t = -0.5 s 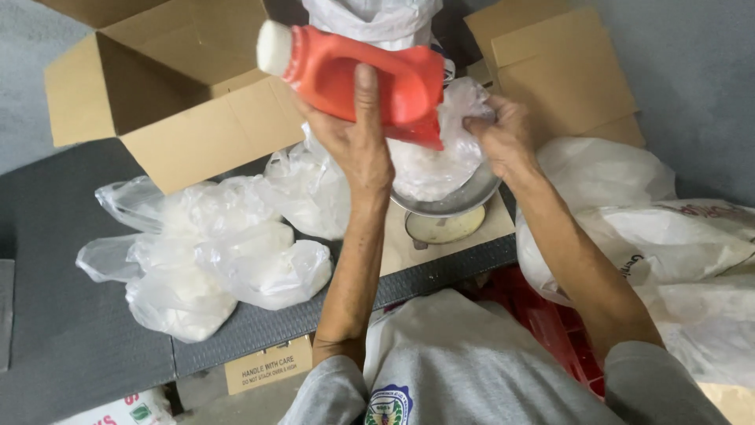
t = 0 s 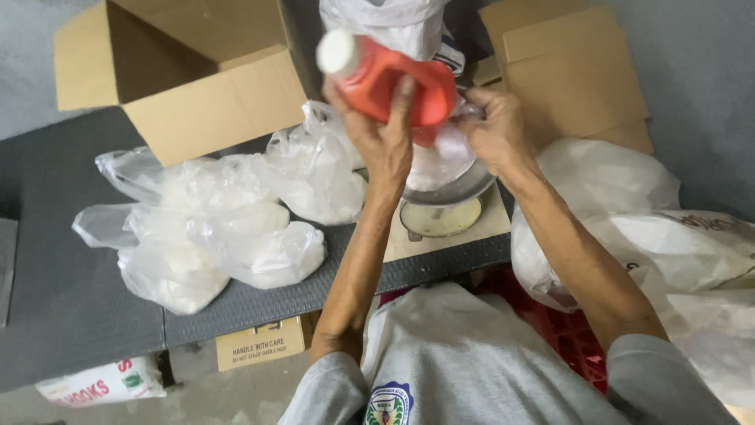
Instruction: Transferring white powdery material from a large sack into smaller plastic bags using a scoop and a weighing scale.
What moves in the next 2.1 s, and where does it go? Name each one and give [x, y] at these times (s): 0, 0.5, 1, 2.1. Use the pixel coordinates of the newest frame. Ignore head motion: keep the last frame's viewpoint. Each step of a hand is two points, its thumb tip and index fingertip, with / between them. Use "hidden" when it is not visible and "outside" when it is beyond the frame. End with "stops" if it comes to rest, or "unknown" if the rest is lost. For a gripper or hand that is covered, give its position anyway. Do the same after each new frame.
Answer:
red jug scoop with white cap: [392, 83] [387, 94] [411, 95] [292, 138]
left hand: [399, 87]/[327, 63] [402, 91]/[338, 68] [424, 94]/[363, 57] [249, 135]/[246, 120]
right hand: [456, 122]/[448, 101] [469, 103]/[462, 81] [459, 99]/[458, 80] [431, 186]/[429, 172]

